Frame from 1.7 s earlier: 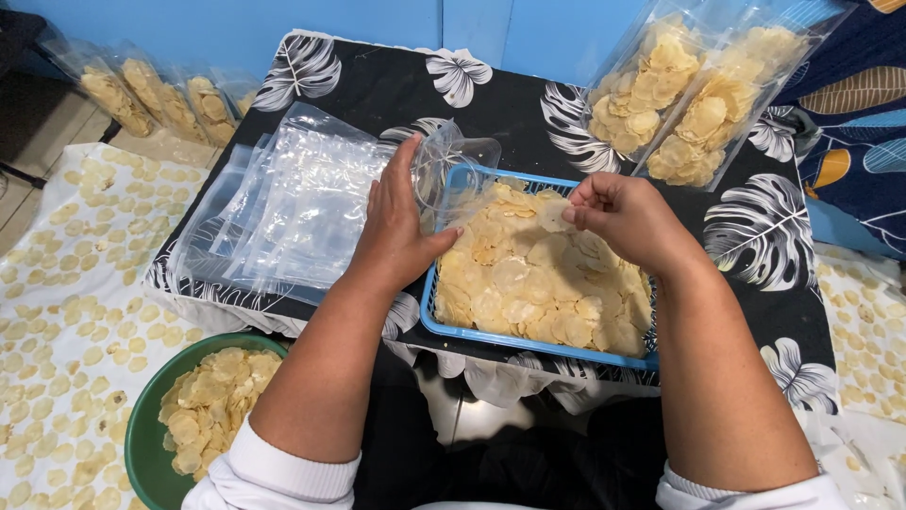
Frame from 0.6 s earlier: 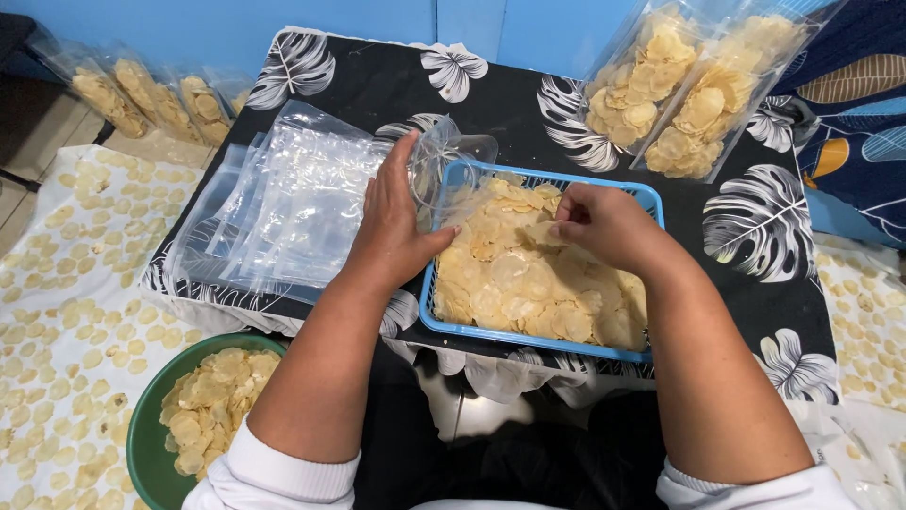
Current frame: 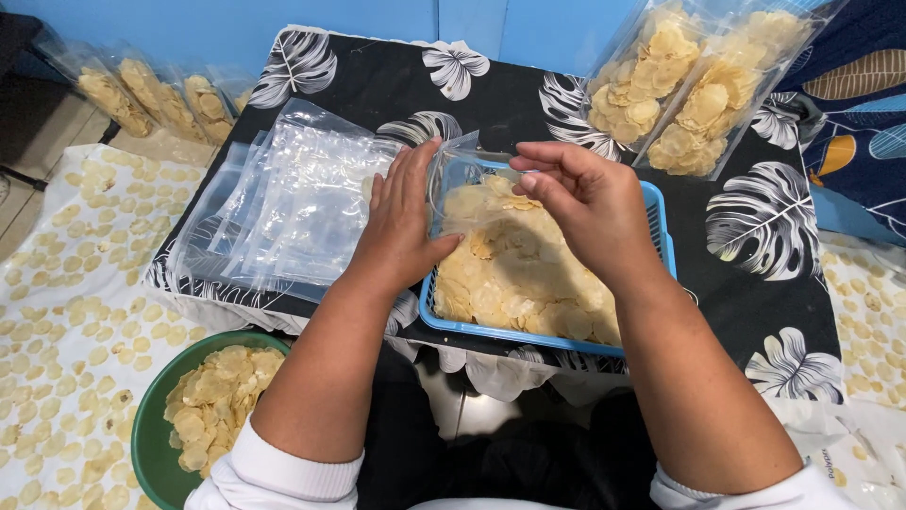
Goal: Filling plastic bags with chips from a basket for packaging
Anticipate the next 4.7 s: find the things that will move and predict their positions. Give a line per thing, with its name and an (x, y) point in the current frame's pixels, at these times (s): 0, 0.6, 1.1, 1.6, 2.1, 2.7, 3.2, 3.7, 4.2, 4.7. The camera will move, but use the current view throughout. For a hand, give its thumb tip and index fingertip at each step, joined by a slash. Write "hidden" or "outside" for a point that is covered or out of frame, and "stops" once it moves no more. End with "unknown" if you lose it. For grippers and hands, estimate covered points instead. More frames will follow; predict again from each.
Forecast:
round yellow chip: hidden hidden (567, 256) (549, 268) hidden hidden hidden hidden hidden hidden
round yellow chip: hidden hidden hidden hidden hidden hidden (569, 239) (586, 231) (518, 171) hidden
right hand: (528, 182)/(524, 144) (532, 250)/(530, 234) (579, 245)/(571, 245) (568, 260)/(567, 256) (540, 202)/(532, 161) (565, 261)/(546, 241) (581, 228)/(568, 226) (597, 209)/(586, 218) (528, 176)/(515, 178) (570, 218)/(560, 208)

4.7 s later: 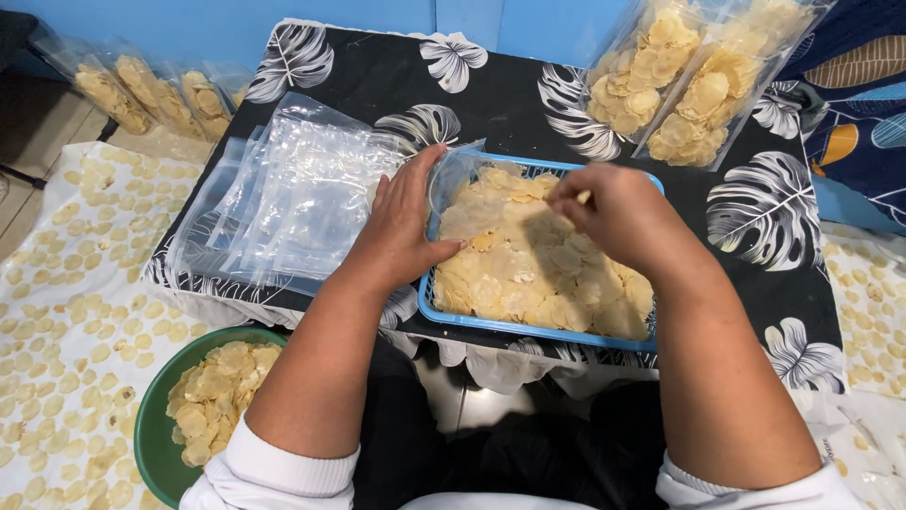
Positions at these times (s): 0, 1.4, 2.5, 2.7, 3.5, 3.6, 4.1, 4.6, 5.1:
round yellow chip: hidden hidden hidden hidden (545, 232) (548, 199) hidden hidden hidden
right hand: (569, 212)/(558, 202) (538, 196)/(526, 140) (573, 231)/(568, 225) (561, 251)/(550, 233) (555, 233)/(558, 230) (561, 198)/(564, 194) (519, 253)/(519, 236) (578, 231)/(577, 229) (565, 240)/(567, 231)

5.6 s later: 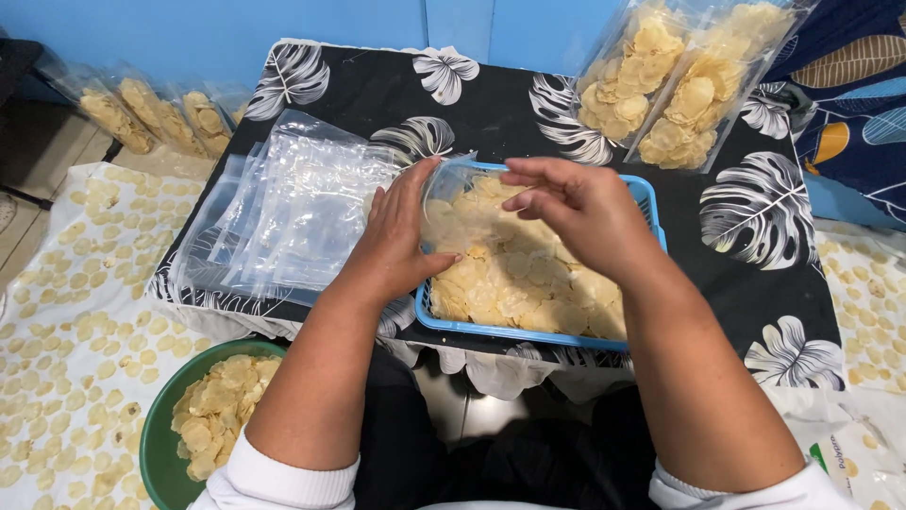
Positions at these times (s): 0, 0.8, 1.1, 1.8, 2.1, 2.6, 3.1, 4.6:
right hand: (530, 201)/(512, 163) (575, 247)/(562, 221) (605, 274)/(613, 243) (583, 207)/(571, 208) (588, 219)/(585, 217) (573, 241)/(563, 222) (587, 237)/(581, 226) (584, 240)/(575, 231)

